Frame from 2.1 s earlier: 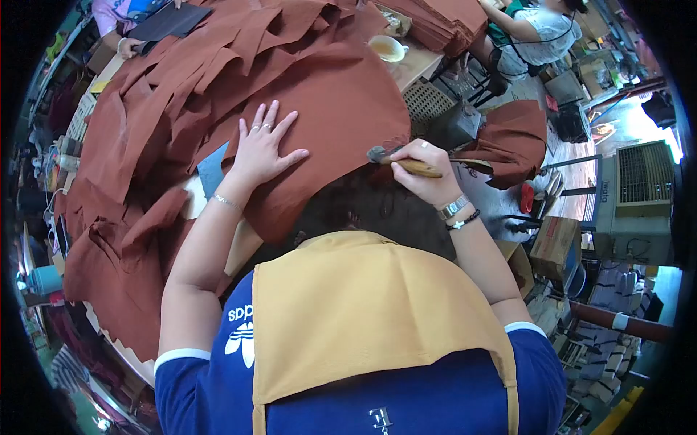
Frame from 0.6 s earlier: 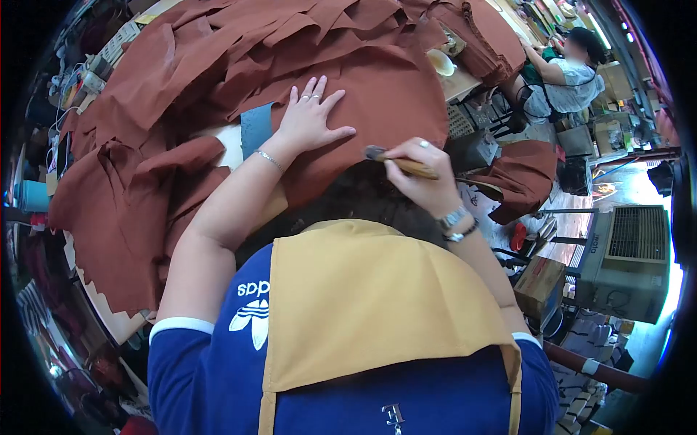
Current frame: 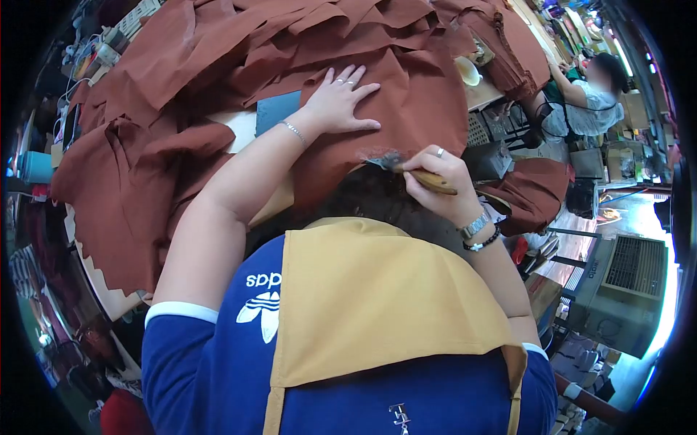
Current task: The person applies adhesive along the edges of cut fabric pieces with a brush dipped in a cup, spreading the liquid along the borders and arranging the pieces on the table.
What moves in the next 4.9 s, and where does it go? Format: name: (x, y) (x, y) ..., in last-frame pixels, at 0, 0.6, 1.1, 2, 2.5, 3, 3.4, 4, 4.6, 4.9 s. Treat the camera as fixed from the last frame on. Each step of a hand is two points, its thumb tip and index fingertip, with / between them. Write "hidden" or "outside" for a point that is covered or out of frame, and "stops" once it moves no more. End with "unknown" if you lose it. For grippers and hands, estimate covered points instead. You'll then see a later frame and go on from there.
wooden-handled glue brush: (416, 174) (381, 173) (527, 183) (545, 216) (526, 172) (508, 140) (513, 163) (532, 168) (459, 126) (546, 150)
rust-brown fabric piece: (377, 115) (375, 118) (390, 101) outside (212, 26) (212, 26) (212, 26) hidden hidden hidden
rust-brown fabric piece: (114, 196) (114, 196) (114, 196) (114, 196) (114, 196) (100, 212) (106, 166) (333, 96) (362, 109) (400, 133)
right hand: (407, 178)/(409, 168) (375, 181)/(372, 172) (521, 180)/(522, 177) (541, 211)/(543, 209) (523, 168)/(521, 162) (501, 138)/(499, 132) (508, 160)/(507, 153) (520, 160)/(522, 154) (439, 134)/(457, 124) (534, 136)/(543, 132)

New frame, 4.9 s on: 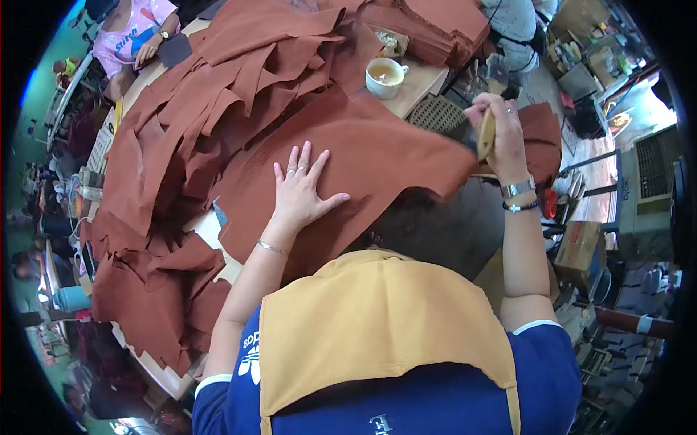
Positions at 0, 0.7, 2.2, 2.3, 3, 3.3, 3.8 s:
wooden-handled glue brush: (489, 117) (415, 57) (428, 182) (444, 179) (431, 181) (430, 185) (386, 201)
rust-brown fabric piece: (338, 174) hidden hidden (320, 165) (328, 156) (331, 152) (315, 157)
right hand: (467, 110)/(477, 98) (400, 62)/(401, 59) (422, 184)/(424, 177) (439, 179)/(440, 173) (421, 185)/(423, 179) (420, 189)/(422, 182) (386, 204)/(388, 198)

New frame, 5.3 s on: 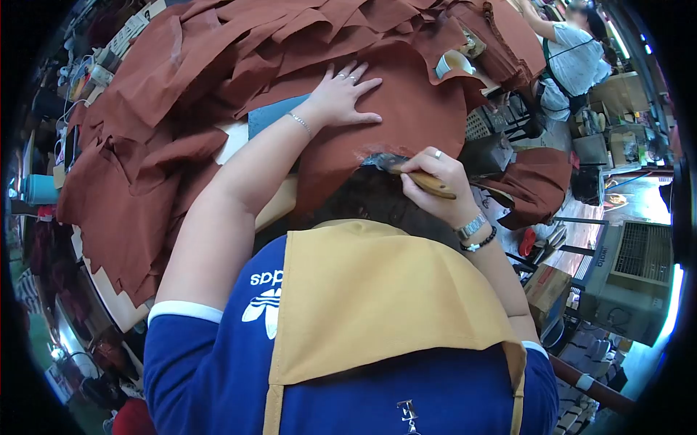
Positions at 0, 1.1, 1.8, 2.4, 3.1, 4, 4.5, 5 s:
wooden-handled glue brush: (414, 175) (543, 196) (534, 187) (513, 148) (526, 160) (507, 140) (497, 101) (532, 122)
rust-brown fabric piece: (381, 114) (426, 31) outside outside outside hidden hidden hidden
rust-brown fabric piece: (114, 212) (114, 212) (114, 212) (114, 212) (202, 82) (364, 99) (399, 110) (410, 125)
left hand: (376, 121)/(378, 78) outside (334, 3)/(338, 5) (120, 167)/(100, 181) (286, 110)/(276, 90) (335, 57)/(327, 38) (195, 59)/(217, 5) (281, 91)/(264, 46)
right hand: (405, 180)/(407, 170) (539, 193)/(539, 192) (532, 184)/(532, 184) (508, 145)/(507, 141) (526, 157)/(523, 150) (479, 139)/(497, 136) (493, 140)/(479, 98) (504, 124)/(524, 125)

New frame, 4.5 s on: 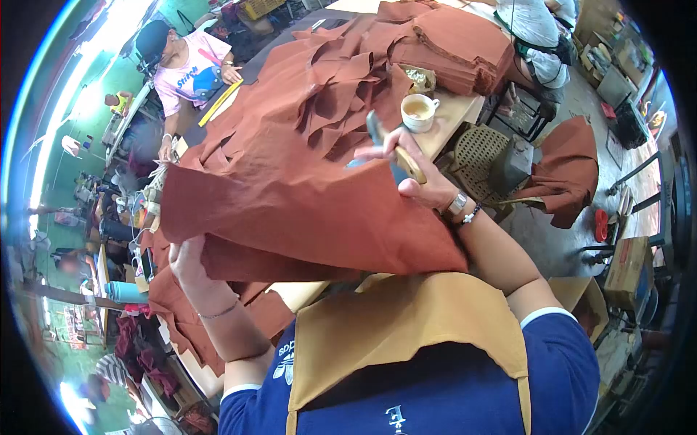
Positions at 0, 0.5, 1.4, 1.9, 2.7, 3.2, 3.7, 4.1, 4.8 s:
wooden-handled glue brush: (396, 150) (474, 130) (437, 106) (481, 191) (452, 204) (465, 198) (462, 201) (461, 203) (474, 199)
rust-brown fabric piece: (305, 212) (350, 201) (363, 200) (377, 192) (383, 195) (380, 175) (380, 181) (391, 185) (379, 190)
left hand: (190, 232)/(188, 201) (256, 219)/(238, 192) (365, 222)/(342, 192) (385, 216)/(372, 177) (388, 205)/(384, 165) (368, 179)/(336, 148) (323, 180)/(353, 181) (352, 200)/(372, 198) (365, 215)/(349, 180)
right hand: (394, 191)/(390, 154) (447, 151)/(467, 139) (437, 112)/(437, 102) (473, 192)/(474, 186) (448, 208)/(446, 201) (460, 203)/(458, 197) (458, 206)/(458, 200) (457, 207)/(458, 201) (472, 202)/(473, 197)

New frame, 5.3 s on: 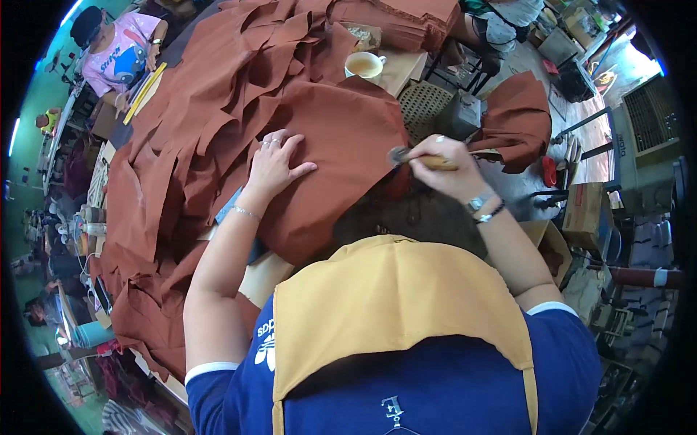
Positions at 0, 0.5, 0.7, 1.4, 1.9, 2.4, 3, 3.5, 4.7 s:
wooden-handled glue brush: (423, 160) (431, 165) (398, 183) (387, 194) (380, 198) (343, 212) (346, 213) (453, 152) (433, 121)
rust-brown fabric piece: (332, 158) (337, 148) (338, 148) (341, 146) (343, 144) (350, 143) (349, 137) (332, 138) (208, 108)
right hand: (416, 165)/(416, 158) (427, 167)/(428, 162) (394, 185)/(395, 179) (384, 202)/(385, 194) (373, 205)/(373, 197) (341, 217)/(335, 210) (342, 219)/(339, 213) (441, 152)/(440, 146) (428, 123)/(424, 118)

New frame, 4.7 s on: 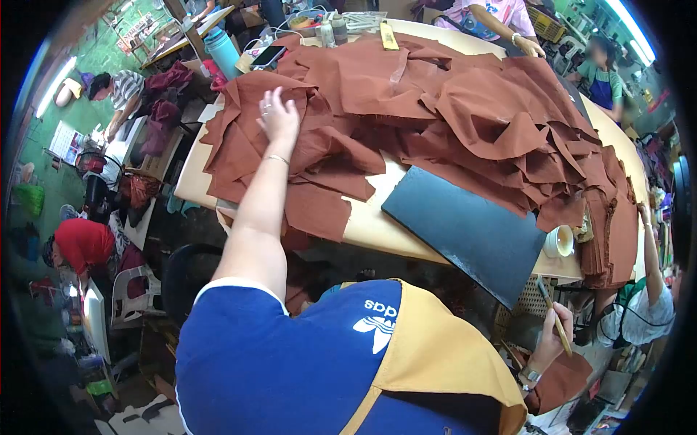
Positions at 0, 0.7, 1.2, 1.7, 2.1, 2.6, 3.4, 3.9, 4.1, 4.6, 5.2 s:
wooden-handled glue brush: (554, 315) (561, 318) (534, 313) (515, 286) (502, 274) (585, 263) (572, 275) (542, 305) (549, 323) (546, 316) (519, 328)
rust-brown fabric piece: (256, 130) (313, 73) (435, 186) (435, 190) (442, 205) (454, 218) (472, 237) (478, 247) (477, 245) (476, 240) hidden
left hand: (291, 102)/(279, 88) outside (451, 240)/(460, 221) (459, 217)/(470, 191) (446, 225)/(472, 194) unknown
right hand: (551, 313)/(554, 308) (557, 311)/(562, 309) (535, 293)/(544, 297) (496, 283)/(510, 283) (484, 277)/(496, 274) (579, 258)/(582, 255) (564, 272)/(567, 271) (548, 314)/(543, 309) (553, 329)/(550, 321) (542, 333)/(539, 325) (515, 325)/(520, 323)

